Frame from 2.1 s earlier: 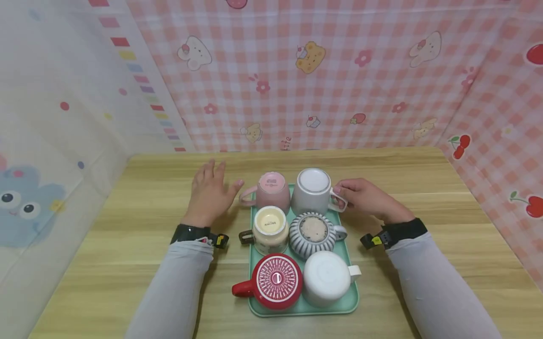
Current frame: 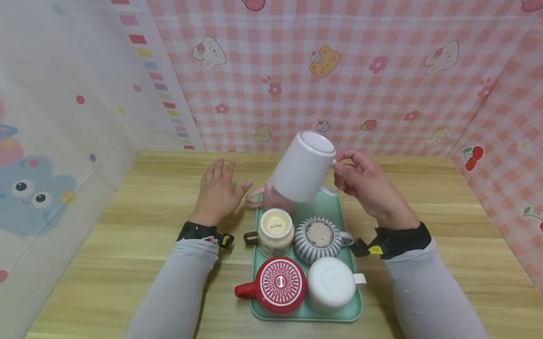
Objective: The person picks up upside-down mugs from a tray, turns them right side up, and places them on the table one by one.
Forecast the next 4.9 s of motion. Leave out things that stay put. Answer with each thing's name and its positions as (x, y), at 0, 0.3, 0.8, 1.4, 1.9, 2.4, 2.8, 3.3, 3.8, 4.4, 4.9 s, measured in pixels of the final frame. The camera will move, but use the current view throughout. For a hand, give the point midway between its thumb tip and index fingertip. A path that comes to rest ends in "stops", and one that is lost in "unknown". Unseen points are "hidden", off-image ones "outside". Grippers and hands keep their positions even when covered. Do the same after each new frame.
tall white ribbed mug: (303, 167) (301, 164) (304, 157) (302, 152) (301, 149) (298, 147) (302, 147) (284, 142) (249, 136) (237, 153) (237, 152)
right hand: (330, 166) (331, 166) (333, 167) (327, 168) (323, 169) (312, 177) (303, 190) (317, 181) (340, 167) (338, 175) (341, 181)

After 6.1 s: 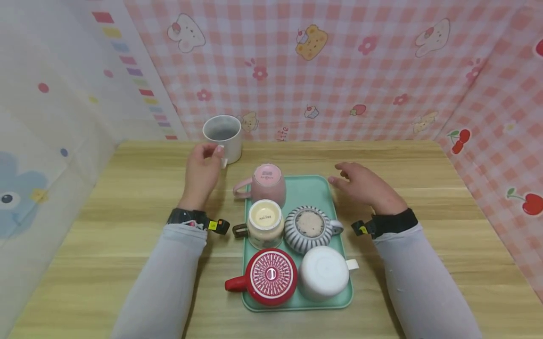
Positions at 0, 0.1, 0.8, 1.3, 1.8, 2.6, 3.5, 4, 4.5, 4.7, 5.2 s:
pink mug: (268, 184) (268, 184) (268, 184) (270, 183) (271, 183) (280, 166) (290, 137) (294, 137) (297, 139) (295, 138) (295, 134)
left hand: (221, 149) (226, 150) (251, 180) (251, 188) (253, 188) (255, 173) (265, 151) (271, 153) (276, 157) (279, 159) (288, 168)

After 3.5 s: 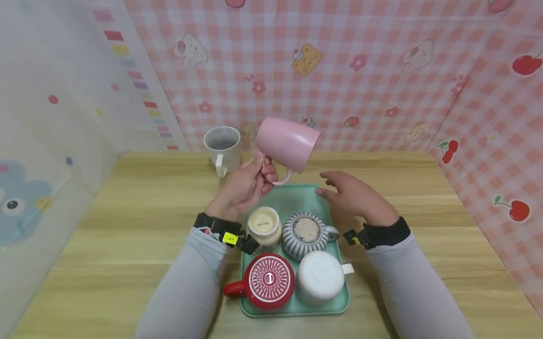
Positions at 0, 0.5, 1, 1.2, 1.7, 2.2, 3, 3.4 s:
left hand: (264, 159) (269, 160) (274, 164) (277, 166) (286, 174) (290, 180) (283, 180) (257, 182)
right hand: (314, 182) (289, 188) (292, 185) (296, 181) (300, 176) (303, 175) (301, 173) (283, 160)

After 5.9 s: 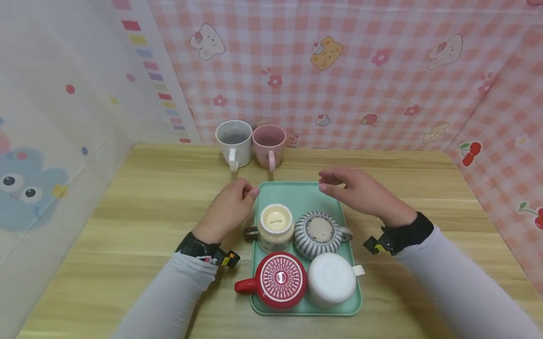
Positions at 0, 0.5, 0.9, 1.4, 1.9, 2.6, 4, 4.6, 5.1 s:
round gray striped mug: (317, 235) (317, 235) (318, 235) (318, 236) (319, 234) (328, 214) (331, 149) (325, 150) (325, 149)
left hand: (256, 190) (255, 191) (256, 192) (256, 193) (256, 192) (258, 192) (261, 189) (313, 186) (316, 186)
right hand: (315, 181) (334, 220) (336, 230) (337, 235) (337, 236) (348, 216) (339, 175) (333, 178) (331, 180)

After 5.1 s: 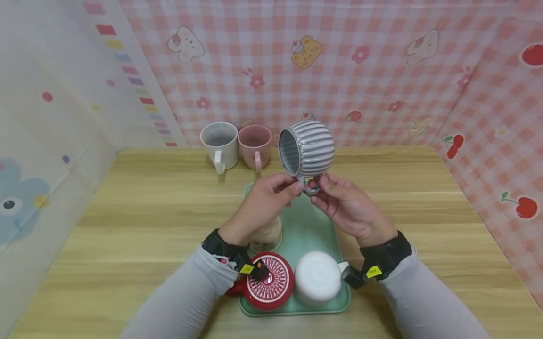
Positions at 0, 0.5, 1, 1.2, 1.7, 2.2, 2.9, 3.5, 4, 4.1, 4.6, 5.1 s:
round gray striped mug: (306, 148) (324, 154) (321, 157) (321, 156) (311, 142) (298, 142) (291, 149) stops
left hand: (300, 185) (306, 182) (310, 186) (307, 184) (302, 164) (297, 150) (288, 153) (286, 163) (285, 158) (282, 156) (260, 151) (244, 180)
right hand: (313, 179) (307, 185) (305, 188) (307, 191) (326, 183) (326, 186) stops

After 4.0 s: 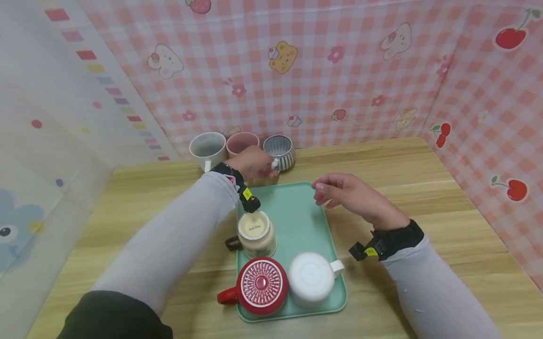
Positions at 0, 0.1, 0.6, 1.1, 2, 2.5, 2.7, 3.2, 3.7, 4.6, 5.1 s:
cream bear mug with brown handle: (256, 234) (256, 234) (256, 234) (256, 234) (253, 233) (254, 233) (256, 233) (261, 229) (265, 228) (271, 209) (277, 185)
left hand: (273, 161) (269, 160) (244, 156) (232, 187) (238, 237) (240, 238) (243, 238) (248, 235) (251, 234) (253, 218) (260, 198)

